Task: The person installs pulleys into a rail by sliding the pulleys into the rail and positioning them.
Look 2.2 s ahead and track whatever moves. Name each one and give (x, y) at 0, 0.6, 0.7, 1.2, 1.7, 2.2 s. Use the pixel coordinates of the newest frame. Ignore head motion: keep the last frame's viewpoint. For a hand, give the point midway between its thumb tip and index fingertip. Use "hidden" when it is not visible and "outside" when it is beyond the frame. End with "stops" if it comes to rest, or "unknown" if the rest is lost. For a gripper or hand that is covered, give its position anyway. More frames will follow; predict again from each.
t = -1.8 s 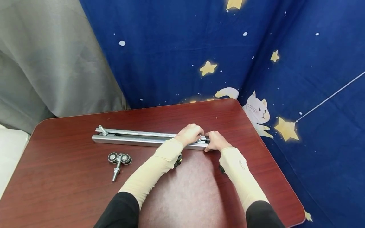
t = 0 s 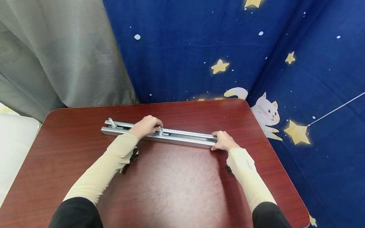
left hand: (157, 128) (154, 126) (147, 121) (103, 138) (112, 154) (107, 126)

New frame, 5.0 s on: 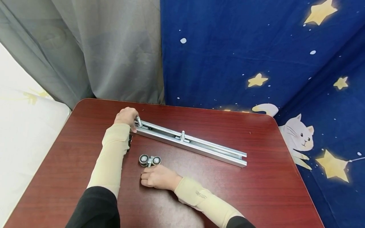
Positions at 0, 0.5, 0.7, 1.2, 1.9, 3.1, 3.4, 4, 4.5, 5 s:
metal wheeled pulley with bolt: (150, 161) (150, 163) (148, 161) (150, 159) (153, 159) (206, 162) (221, 165) (244, 173) (262, 171) (262, 162)
right hand: (141, 183) (142, 176) (144, 164) (146, 154) (152, 153) (212, 157) (227, 159) (253, 166) (271, 166) (269, 156)

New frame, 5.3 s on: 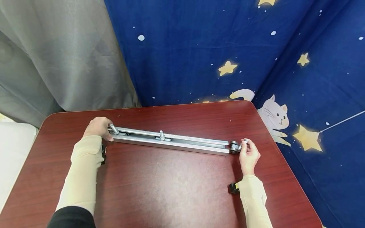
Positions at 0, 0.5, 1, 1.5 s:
right hand: (241, 141) (237, 141) (235, 142) (230, 140)

